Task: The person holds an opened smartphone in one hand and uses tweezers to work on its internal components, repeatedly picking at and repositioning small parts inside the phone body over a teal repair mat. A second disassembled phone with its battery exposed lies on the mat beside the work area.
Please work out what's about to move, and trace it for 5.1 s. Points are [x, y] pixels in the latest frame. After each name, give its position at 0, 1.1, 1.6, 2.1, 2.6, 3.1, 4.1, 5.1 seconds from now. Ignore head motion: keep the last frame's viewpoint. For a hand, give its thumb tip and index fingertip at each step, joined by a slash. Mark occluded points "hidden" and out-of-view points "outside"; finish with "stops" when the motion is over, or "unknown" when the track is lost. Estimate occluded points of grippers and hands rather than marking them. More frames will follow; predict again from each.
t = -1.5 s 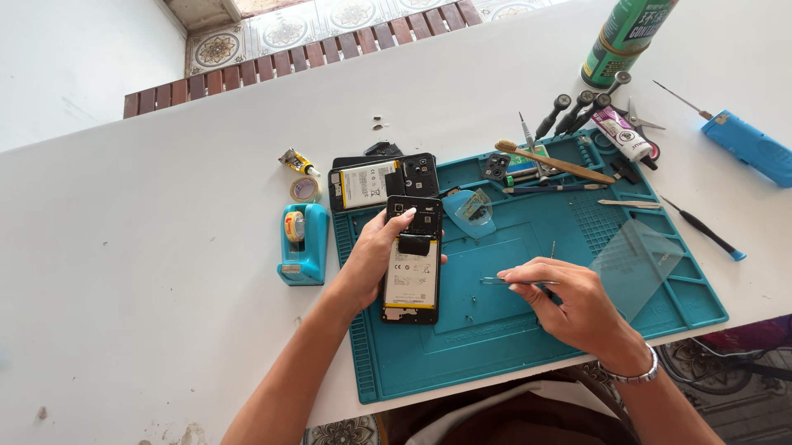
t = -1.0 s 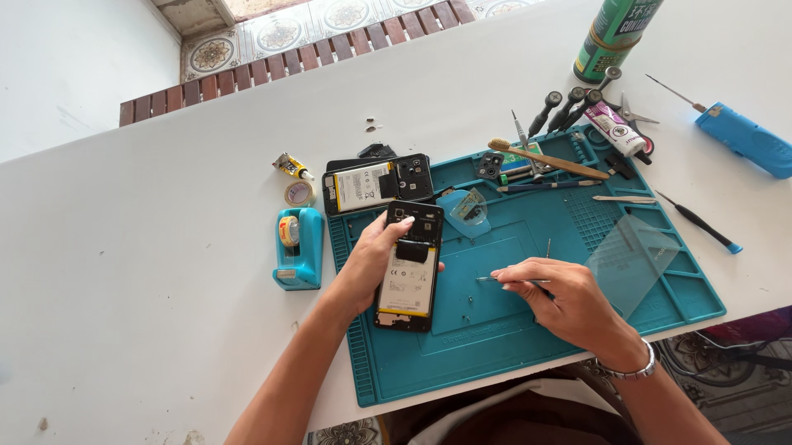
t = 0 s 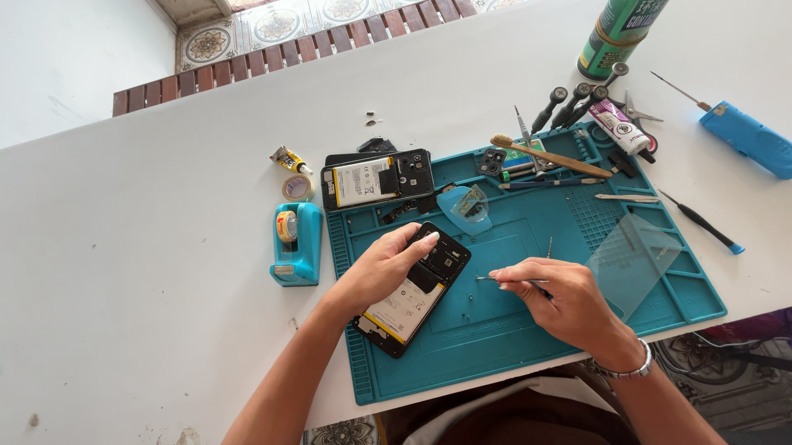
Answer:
opened black smartphone with exposed battery: [412, 290] [412, 291] [413, 291] [412, 291] [411, 313] [409, 321] stops
curved metal tweezers: [512, 279] [514, 275] [514, 274] [510, 269] [528, 267] [506, 271] [525, 267] [500, 287]
left hand: [433, 237]/[434, 254] [434, 239]/[432, 257] [435, 239]/[434, 255] [432, 234]/[439, 247] [425, 241]/[437, 284] [433, 250]/[444, 285] [430, 258]/[444, 290] [433, 258]/[447, 291]
right hand: [507, 283]/[499, 279] [507, 280]/[500, 275] [509, 278]/[500, 271] [505, 273]/[498, 267] [522, 269]/[511, 264] [497, 276]/[490, 270] [522, 271]/[511, 267] [489, 290]/[482, 280]

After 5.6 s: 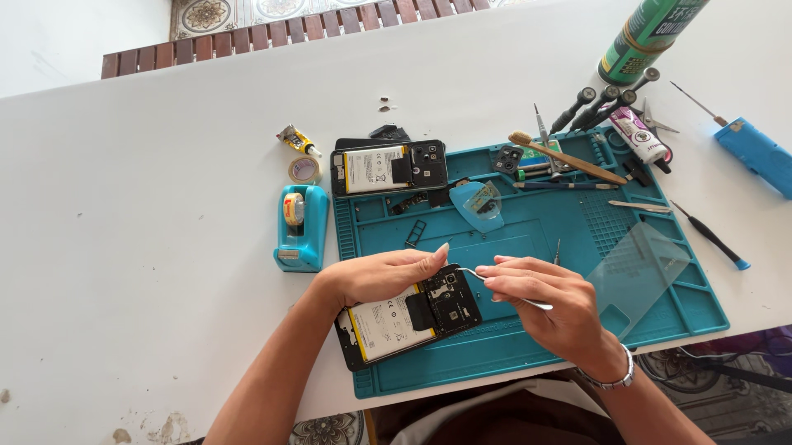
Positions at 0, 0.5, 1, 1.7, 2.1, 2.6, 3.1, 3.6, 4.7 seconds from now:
left hand: [442, 253]/[451, 287] [441, 250]/[451, 284] [439, 248]/[449, 283] [441, 249]/[458, 277] [441, 246]/[457, 274] [442, 245]/[460, 275] [442, 244]/[460, 272] stops

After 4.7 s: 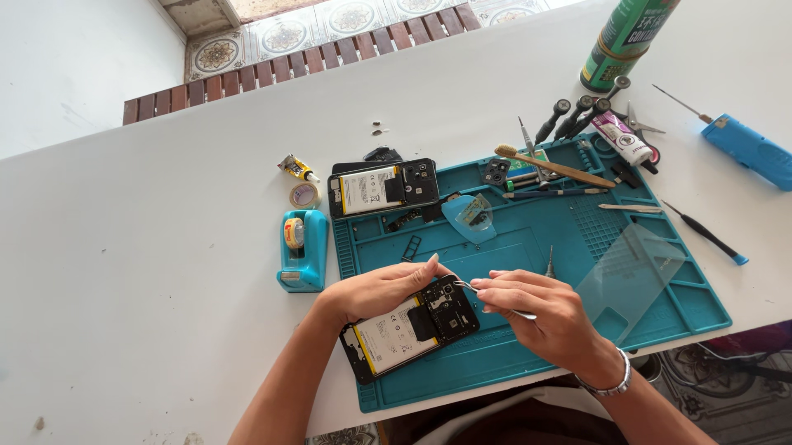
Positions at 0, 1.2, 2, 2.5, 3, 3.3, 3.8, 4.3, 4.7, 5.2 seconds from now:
opened black smartphone with exposed battery: [408, 328] [408, 328] [408, 327] [418, 299] [417, 297] [417, 299] [411, 302] [398, 255] [403, 256] [415, 262]
curved metal tweezers: [496, 299] [496, 296] [496, 295] [526, 267] [518, 261] [521, 262] [531, 248] [507, 268] [507, 287] [506, 276]
left hand: [434, 261]/[455, 285] [434, 261]/[456, 284] [434, 261]/[455, 283] [422, 234]/[435, 257] [421, 230]/[431, 259] [423, 231]/[427, 260] [420, 229]/[426, 260] [361, 200]/[404, 206] [369, 204]/[394, 188] [391, 207]/[424, 198]
right hand: [489, 304]/[484, 295] [488, 303]/[483, 293] [487, 300]/[482, 291] [513, 272]/[513, 255] [513, 269]/[509, 252] [513, 269]/[510, 254] [524, 249]/[521, 237] [502, 269]/[501, 265] [497, 283]/[503, 288] [492, 277]/[496, 283]

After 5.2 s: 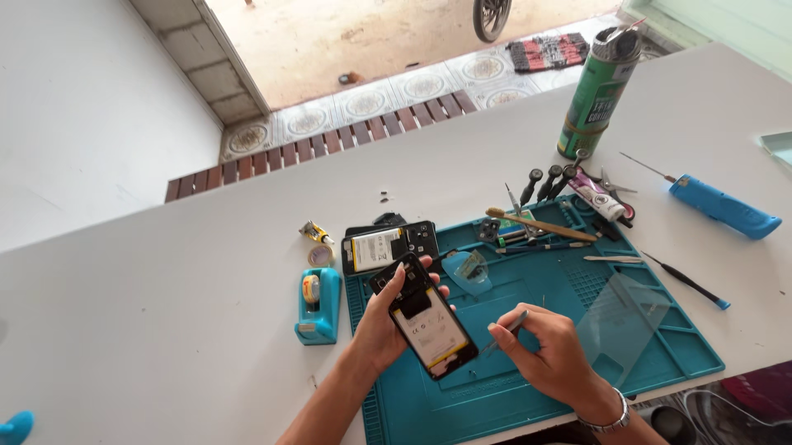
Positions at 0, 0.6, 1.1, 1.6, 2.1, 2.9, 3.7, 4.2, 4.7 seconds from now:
opened black smartphone with exposed battery: [423, 318] [408, 318] [416, 327] [415, 334] stops
curved metal tweezers: [509, 329] [492, 324] [491, 329] [494, 330] [496, 330] [496, 331] [494, 330] [491, 331] [494, 322]
left hand: [399, 267]/[429, 259] [375, 261]/[423, 271] [387, 276]/[434, 262] [397, 277]/[437, 264] [402, 278]/[441, 268] [404, 280]/[441, 268] [404, 278]/[442, 269] [402, 277]/[439, 269] [399, 273]/[437, 268]
right hand: [495, 330]/[500, 337] [482, 331]/[482, 327] [481, 336]/[480, 328] [481, 338]/[481, 333] [483, 338]/[482, 332] [482, 339]/[481, 334] [482, 335]/[481, 334] [478, 336]/[478, 336] [485, 325]/[481, 315]

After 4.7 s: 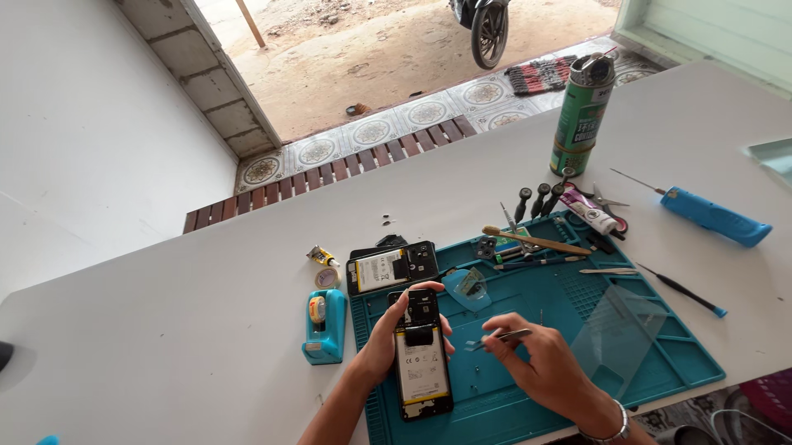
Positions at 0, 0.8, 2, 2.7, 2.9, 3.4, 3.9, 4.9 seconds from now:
opened black smartphone with exposed battery: [420, 355] [423, 353] [413, 347] [414, 342] stops
curved metal tweezers: [499, 339] [503, 325] [523, 331] [516, 314] [521, 339] [510, 362] [513, 361] [506, 364]
left hand: [402, 294]/[441, 288] [409, 296]/[443, 288] [376, 285]/[432, 274] [375, 286]/[429, 274] [364, 282]/[427, 272] [361, 282]/[423, 277] stops
right hand: [489, 342]/[485, 333] [498, 333]/[487, 318] [523, 318]/[510, 329] [515, 320]/[513, 308] [520, 332]/[512, 333] [504, 361]/[505, 364] [508, 357]/[507, 361] [503, 366]/[502, 367]

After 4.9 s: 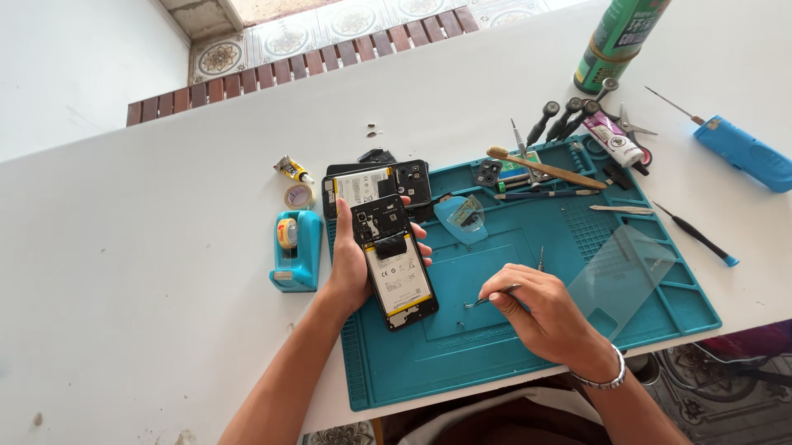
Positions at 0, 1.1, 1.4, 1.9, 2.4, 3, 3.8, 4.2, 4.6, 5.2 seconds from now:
opened black smartphone with exposed battery: [394, 262] [395, 262] [393, 267] [402, 319] [402, 317] [406, 311] [406, 310] [404, 310] [399, 300] [392, 295]
curved metal tweezers: [493, 295] [491, 297] [498, 298] [519, 296] [510, 264] [454, 268] [456, 261] [478, 258] [496, 292] [487, 341]
left hand: [336, 200]/[407, 202] [337, 200]/[408, 202] [336, 199]/[413, 203] [395, 224]/[462, 277] [398, 224]/[466, 273] [404, 225]/[462, 278] [405, 224]/[462, 274] [397, 218]/[463, 259] [390, 215]/[452, 248] [376, 213]/[439, 244]
right hand: [489, 297]/[488, 298] [486, 299]/[487, 300] [492, 297]/[491, 298] [526, 290]/[511, 300] [521, 257]/[502, 264] [453, 265]/[440, 265] [458, 260]/[446, 258] [483, 252]/[470, 250] [494, 286]/[488, 284] [485, 335]/[482, 328]

